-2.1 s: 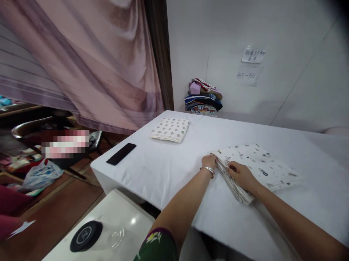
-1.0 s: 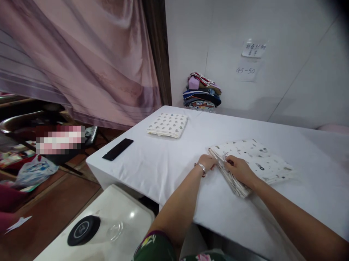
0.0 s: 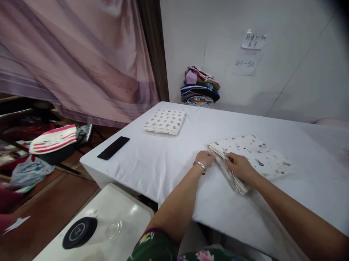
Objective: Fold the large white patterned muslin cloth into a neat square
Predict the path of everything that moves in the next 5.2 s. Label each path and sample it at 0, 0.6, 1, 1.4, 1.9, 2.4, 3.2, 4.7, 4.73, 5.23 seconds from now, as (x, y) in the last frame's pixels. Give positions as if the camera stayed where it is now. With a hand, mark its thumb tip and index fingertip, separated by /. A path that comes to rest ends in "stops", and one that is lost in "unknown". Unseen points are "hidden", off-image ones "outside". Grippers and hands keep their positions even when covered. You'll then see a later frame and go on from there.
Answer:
left hand: (215, 159)/(215, 161) (219, 159)/(217, 164) (217, 158)/(216, 162) (219, 161)/(217, 166) (222, 165)/(221, 169) (223, 163)/(222, 167) (219, 162)/(217, 166) (219, 161)/(220, 164) (219, 161)/(220, 164) (221, 155)/(220, 158)

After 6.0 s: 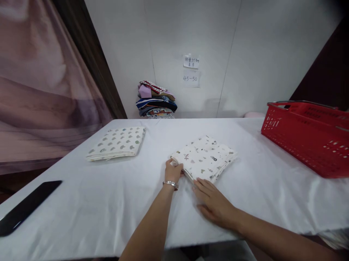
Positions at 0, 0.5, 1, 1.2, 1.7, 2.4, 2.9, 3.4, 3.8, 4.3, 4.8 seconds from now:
white patterned muslin cloth: (203, 159) (203, 162) (199, 164) (200, 164) (198, 166) (200, 164) (201, 163) (191, 153) (192, 151) stops
left hand: (183, 164)/(172, 159) (181, 163)/(172, 158) (169, 164)/(164, 158) (180, 156)/(174, 147) (187, 160)/(177, 152) (177, 161)/(165, 154) (177, 165)/(169, 160) (170, 149)/(162, 145) (169, 156)/(168, 151) (172, 163)/(173, 163) (168, 164)/(170, 166)
right hand: (201, 206)/(192, 190) (231, 151)/(231, 152) (225, 159)/(221, 152) (206, 154)/(203, 145) (199, 149)/(199, 142) (209, 148)/(209, 141) (217, 154)/(218, 147) (208, 150)/(212, 145) (213, 157)/(211, 152) (206, 161)/(203, 163) (207, 163)/(204, 164)

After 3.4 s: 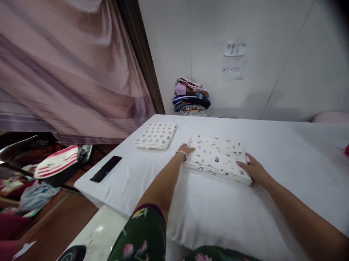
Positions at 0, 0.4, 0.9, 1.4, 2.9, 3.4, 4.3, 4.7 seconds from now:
left hand: (195, 148)/(188, 143) (193, 156)/(193, 151) (195, 163)/(196, 163) (191, 163)/(192, 165) (195, 164)/(196, 165) (194, 162)/(194, 165) (196, 168)/(196, 163) (195, 165)/(195, 163)
right hand: (237, 159)/(246, 153) (242, 170)/(241, 163) (232, 172)/(229, 172) stops

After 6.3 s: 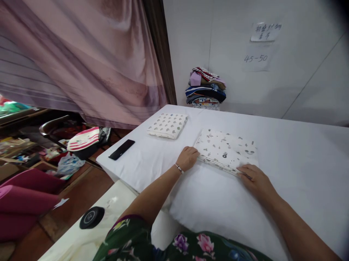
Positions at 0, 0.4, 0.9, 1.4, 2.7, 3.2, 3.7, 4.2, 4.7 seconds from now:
left hand: (195, 157)/(200, 156) (194, 158)/(199, 155) (192, 156)/(197, 154) (192, 156)/(195, 155) (195, 152)/(194, 154) (206, 158)/(208, 157) (205, 156)/(206, 158) (204, 160)/(204, 162) (203, 160)/(203, 161)
right hand: (240, 174)/(237, 171) (240, 174)/(237, 171) (240, 174)/(237, 171) (240, 174)/(237, 170) (239, 174)/(236, 171) (240, 174)/(236, 171) (240, 174)/(236, 171) (239, 175)/(237, 171) (215, 167)/(211, 156)

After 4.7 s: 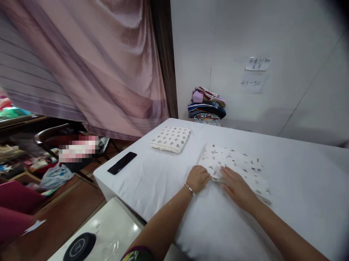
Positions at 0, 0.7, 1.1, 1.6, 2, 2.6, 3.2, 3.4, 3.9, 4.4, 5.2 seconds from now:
white patterned muslin cloth: (234, 168) (234, 170) (234, 169) (231, 170) (230, 170) (228, 168) (230, 166) (231, 166) (229, 167) (232, 168) (243, 171)
left hand: (211, 177)/(210, 178) (204, 163)/(201, 163) (204, 163)/(200, 164) (201, 163)/(199, 166) (201, 164)/(199, 165) (201, 165)/(201, 161) (201, 165)/(201, 161) (201, 166)/(201, 161) (201, 165)/(201, 161) (202, 164)/(202, 161) (215, 174)/(212, 164)
right hand: (223, 185)/(218, 173) (214, 189)/(211, 175) (215, 189)/(211, 176) (214, 190)/(211, 176) (209, 181)/(208, 169) (205, 172)/(205, 159) (205, 154)/(209, 148) (203, 152)/(207, 146) (220, 156)/(224, 150) (239, 160)/(243, 155) (270, 177)/(285, 170)

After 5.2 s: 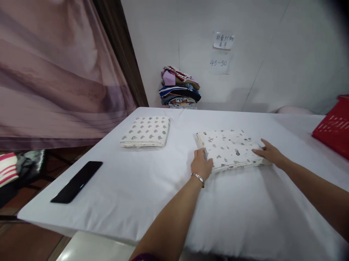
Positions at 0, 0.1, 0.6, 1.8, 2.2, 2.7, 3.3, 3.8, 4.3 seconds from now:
left hand: (208, 159)/(203, 150) (211, 160)/(205, 150) (223, 167)/(221, 167) (218, 169)/(219, 171) (203, 160)/(207, 154) (205, 158)/(206, 157) (194, 142)/(193, 135) (195, 136)/(198, 132) (194, 136)/(196, 132)
right hand: (252, 147)/(260, 139) (254, 149)/(260, 141) (241, 162)/(236, 161) (232, 172)/(225, 165) (222, 175)/(216, 168) (213, 173)/(208, 166) stops

